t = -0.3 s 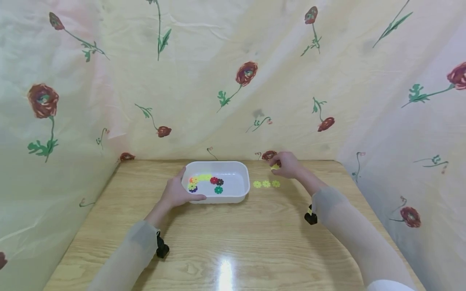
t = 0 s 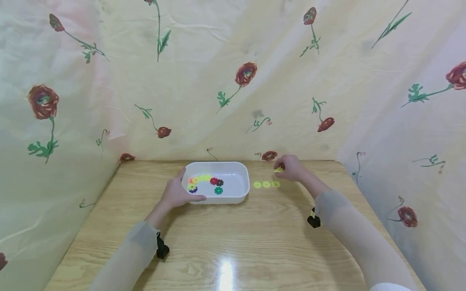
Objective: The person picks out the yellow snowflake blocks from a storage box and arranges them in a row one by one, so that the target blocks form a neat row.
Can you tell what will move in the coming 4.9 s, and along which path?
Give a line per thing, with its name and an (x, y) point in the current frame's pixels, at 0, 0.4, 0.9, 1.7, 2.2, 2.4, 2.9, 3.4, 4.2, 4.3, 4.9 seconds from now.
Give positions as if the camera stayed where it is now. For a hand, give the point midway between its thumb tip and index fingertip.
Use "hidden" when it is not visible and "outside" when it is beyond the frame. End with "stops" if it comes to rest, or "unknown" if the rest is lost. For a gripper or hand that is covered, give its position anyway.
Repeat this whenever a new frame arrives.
yellow snowflake block: (279, 170) (283, 175) (285, 181) stops
right hand: (283, 172) (288, 176) (290, 183) (290, 185) (292, 179) (293, 173) (274, 161) (252, 157) (233, 162) (230, 163) (219, 169)

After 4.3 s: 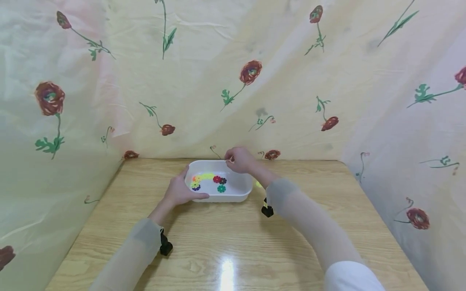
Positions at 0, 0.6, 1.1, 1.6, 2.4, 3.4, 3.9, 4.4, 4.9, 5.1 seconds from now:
yellow snowflake block: (211, 175) (211, 175) (211, 175) (209, 173) (210, 177) (211, 176) (230, 160) (258, 157) (280, 160) (286, 163)
right hand: (233, 161) (222, 167) (216, 172) (213, 175) (216, 178) (218, 177) (233, 163) (262, 158) (284, 161) (291, 164)

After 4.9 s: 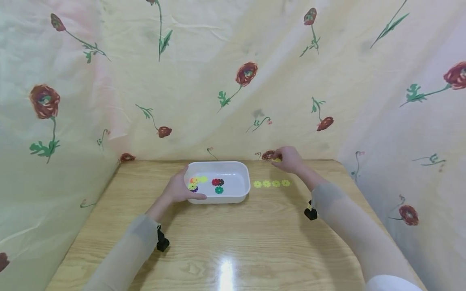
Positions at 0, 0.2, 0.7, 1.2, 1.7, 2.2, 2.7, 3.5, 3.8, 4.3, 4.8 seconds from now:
yellow snowflake block: (277, 160) (283, 163) (289, 167) (293, 172) (294, 177) (295, 180) stops
right hand: (281, 161) (287, 164) (293, 168) (298, 174) (300, 178) (301, 182) (301, 183) (298, 170) (284, 158) (255, 154) (236, 160)

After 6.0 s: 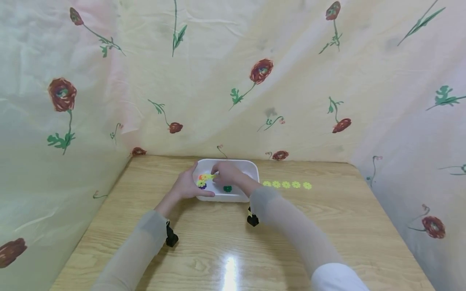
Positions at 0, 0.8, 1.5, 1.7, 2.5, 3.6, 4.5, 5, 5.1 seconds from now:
yellow snowflake block: (212, 177) (213, 181) (211, 182) (212, 182) (233, 163) (280, 162) (301, 169) (310, 176) (311, 177)
right hand: (220, 177) (220, 182) (218, 183) (219, 185) (238, 166) (287, 163) (307, 170) (316, 177) (317, 179)

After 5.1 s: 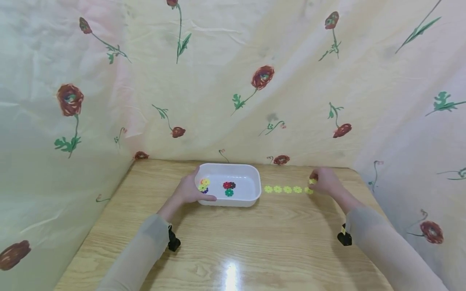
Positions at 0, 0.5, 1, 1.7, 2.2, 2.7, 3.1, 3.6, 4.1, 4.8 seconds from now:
yellow snowflake block: (312, 181) (315, 187) (317, 190) stops
right hand: (318, 182) (322, 189) (324, 193) (323, 190) (309, 172) (284, 160) (268, 160) (254, 164) (240, 171) (223, 179)

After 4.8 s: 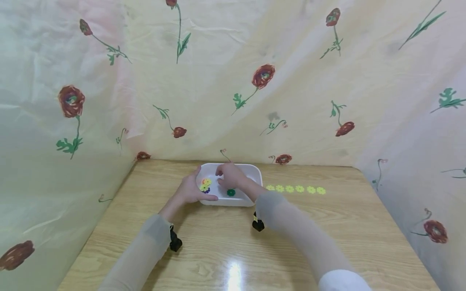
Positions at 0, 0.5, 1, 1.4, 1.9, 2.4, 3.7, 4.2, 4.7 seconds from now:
yellow snowflake block: (207, 182) (207, 182) (207, 183) (208, 184) (217, 176) (234, 165) (282, 164) (295, 167) (305, 172)
right hand: (225, 178) (216, 181) (216, 186) (216, 186) (222, 178) (238, 168) (288, 166) (300, 169) (312, 173)

